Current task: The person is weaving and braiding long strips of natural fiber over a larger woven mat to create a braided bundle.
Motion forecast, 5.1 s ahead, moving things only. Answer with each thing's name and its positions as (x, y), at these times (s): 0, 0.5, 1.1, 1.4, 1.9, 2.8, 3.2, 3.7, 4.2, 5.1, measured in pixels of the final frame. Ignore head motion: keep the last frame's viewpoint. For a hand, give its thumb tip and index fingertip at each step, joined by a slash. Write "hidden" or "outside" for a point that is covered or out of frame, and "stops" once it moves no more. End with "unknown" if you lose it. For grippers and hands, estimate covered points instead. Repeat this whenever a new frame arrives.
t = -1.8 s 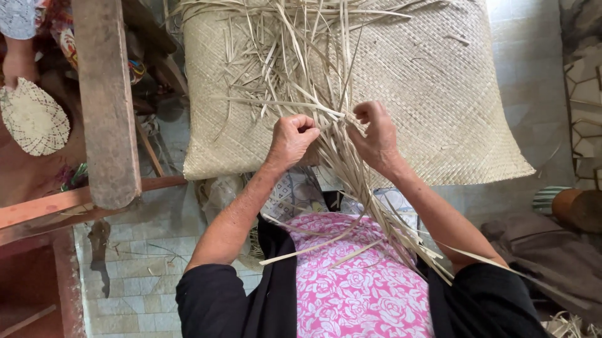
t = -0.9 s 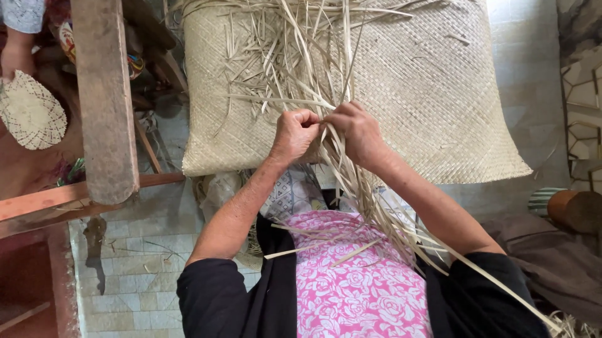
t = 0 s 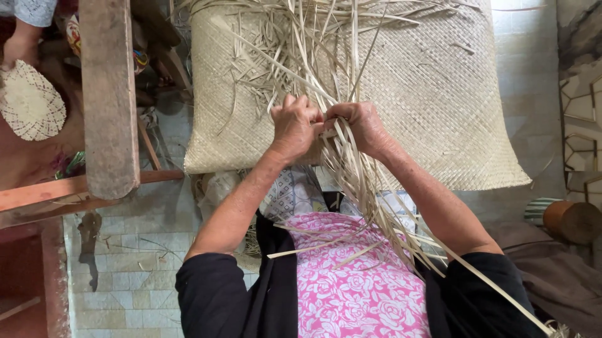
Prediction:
left hand: (321, 130)/(316, 126) (325, 124)/(323, 129) (324, 125)/(322, 127) (326, 127)/(323, 132) (325, 128)/(318, 131) (320, 128)/(315, 135) (320, 123)/(314, 135) (332, 126)/(330, 122) stops
right hand: (326, 126)/(322, 124) (328, 135)/(325, 138) (337, 132)/(332, 128) (333, 131)/(327, 131) (335, 115)/(334, 93) (318, 118)/(319, 115) (323, 139)/(324, 140) (331, 131)/(327, 130) (331, 120)/(330, 121) (327, 116)/(326, 111)

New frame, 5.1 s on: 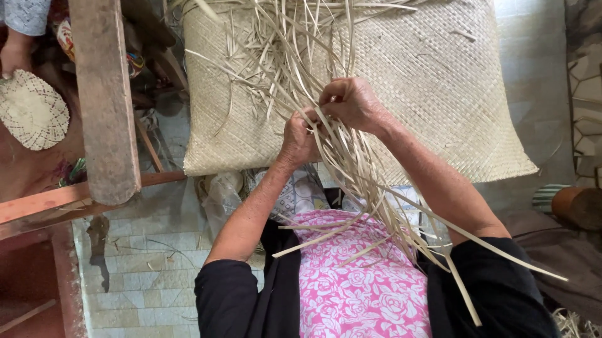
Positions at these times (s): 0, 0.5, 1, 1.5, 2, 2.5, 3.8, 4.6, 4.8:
braided bundle of pale fiber strips: (329, 128) (326, 128) (326, 128) (328, 128) (328, 127) (335, 129) (337, 129) (342, 130) (343, 130)
left hand: (332, 126)/(328, 123) (326, 122)/(329, 120) (328, 120)/(326, 120) (332, 123)/(332, 117) (336, 125)/(332, 124) (326, 125)/(323, 129) (339, 117)/(334, 111) (353, 119)/(349, 105) (348, 113)/(347, 107)
right hand: (323, 113)/(321, 108) (324, 135)/(323, 132) (326, 121)/(332, 116) (331, 118)/(336, 114) (327, 113)/(322, 118) (335, 83)/(335, 83) (327, 133)/(324, 141) (330, 141)/(328, 145) (332, 144)/(331, 147)

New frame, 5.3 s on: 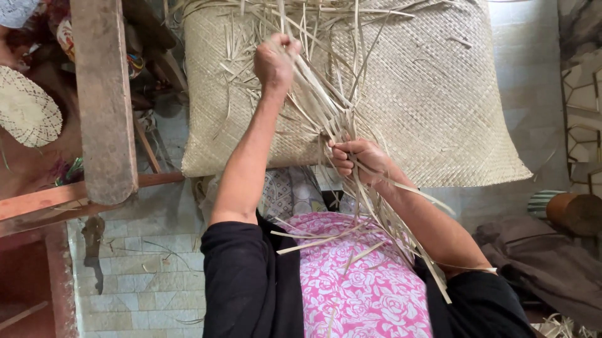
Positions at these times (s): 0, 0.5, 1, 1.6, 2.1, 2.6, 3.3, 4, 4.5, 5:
braided bundle of pale fiber strips: (340, 127) (336, 127) (348, 129) (356, 129) (368, 121) (368, 127) (366, 131) (377, 123) stops
left hand: (293, 42)/(295, 43) (265, 108)/(252, 105) (355, 164)/(339, 146) (351, 170)/(348, 162) (335, 127)/(335, 110) (370, 120)/(363, 110) (372, 116)/(366, 107) (316, 28)/(308, 40) (341, 120)/(349, 114) (343, 126)/(345, 120)
right hand: (337, 147)/(331, 147) (360, 157)/(367, 127) (324, 155)/(367, 106) (357, 140)/(356, 131) (376, 131)/(379, 132) (365, 140)/(365, 137) (352, 155)/(358, 143) (368, 142)/(379, 148) (370, 144)/(378, 149) (376, 141)/(384, 147)

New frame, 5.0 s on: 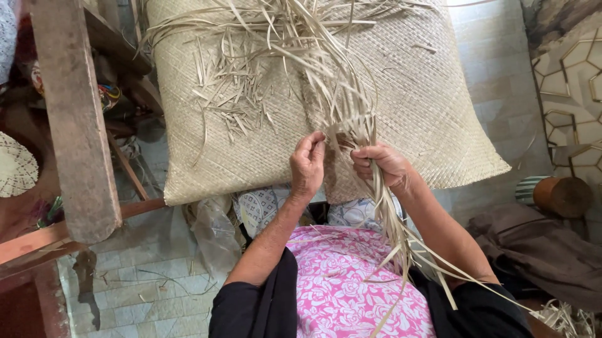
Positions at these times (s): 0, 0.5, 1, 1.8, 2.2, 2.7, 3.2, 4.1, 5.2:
braided bundle of pale fiber strips: (355, 134) (328, 143) (318, 150) (310, 142) (317, 151) (306, 155) (311, 153) (324, 147) (326, 144)
left hand: (320, 142)/(322, 135) (321, 154)/(321, 153) (274, 100)/(279, 92) (277, 133)/(277, 133) (304, 146)/(296, 151) (290, 154)/(288, 165) (294, 143)/(292, 151) (299, 133)/(298, 136) (324, 132)/(318, 140)
right hand: (354, 153)/(363, 159) (328, 173)/(346, 126) (344, 161)/(330, 142) (342, 170)/(334, 139) (328, 199)/(335, 166) (303, 172)/(315, 172) (310, 160)/(315, 159) (333, 147)/(339, 151) (330, 134)/(325, 129)

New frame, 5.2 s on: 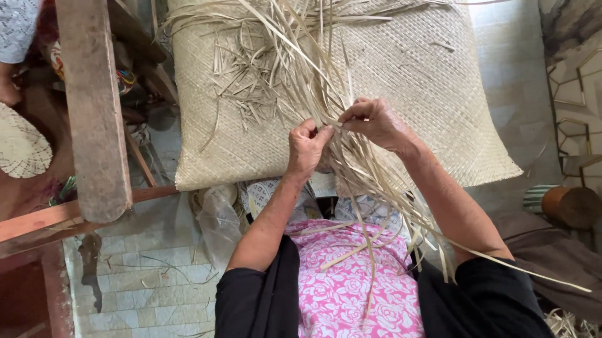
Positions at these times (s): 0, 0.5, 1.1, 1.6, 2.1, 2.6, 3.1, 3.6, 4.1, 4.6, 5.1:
left hand: (339, 125)/(333, 133) (330, 121)/(330, 115) (330, 156)/(304, 144) (334, 132)/(327, 138) (333, 140)/(326, 145) (333, 141)/(324, 148) (333, 140)/(326, 146) (334, 140)/(331, 139) (333, 140)/(331, 138) (339, 133)/(340, 133) (335, 125)/(324, 125)
right hand: (344, 128)/(339, 123) (342, 130)/(340, 124) (346, 134)/(349, 123) (344, 116)/(340, 114) (335, 124)/(336, 123) (350, 140)/(332, 109) (344, 125)/(338, 94) (342, 130)/(333, 96) (350, 134)/(334, 126) (336, 132)/(331, 128) (336, 126)/(332, 124)

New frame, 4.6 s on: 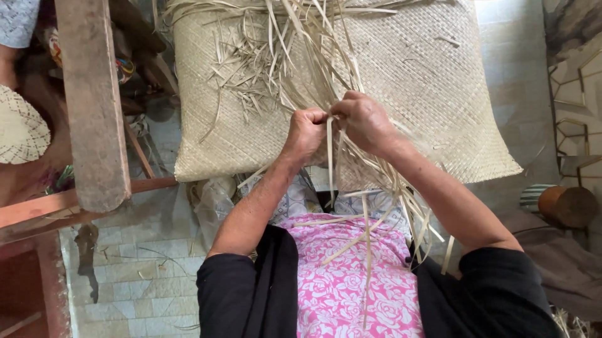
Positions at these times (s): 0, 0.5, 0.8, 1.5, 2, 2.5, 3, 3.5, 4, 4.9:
braided bundle of pale fiber strips: (340, 128) (344, 127) (346, 125) (347, 128) (343, 130) (343, 132) (340, 132) (340, 134) (343, 138) (342, 142)
left hand: (342, 125)/(343, 125) (338, 118)/(326, 117) (342, 119)/(340, 118) (342, 120)/(337, 120) (333, 120)/(335, 118) (339, 123)/(338, 122) (342, 126)/(334, 129) (341, 123)/(338, 124) (345, 136)/(338, 132) (348, 131)/(345, 131)
right hand: (338, 125)/(334, 120) (339, 119)/(335, 116) (344, 110)/(338, 105) (334, 107)/(338, 106) (338, 123)/(338, 125) (344, 125)/(342, 125) (339, 124)/(336, 113) (347, 135)/(344, 135) (336, 110)/(341, 111) (344, 148)/(350, 141)

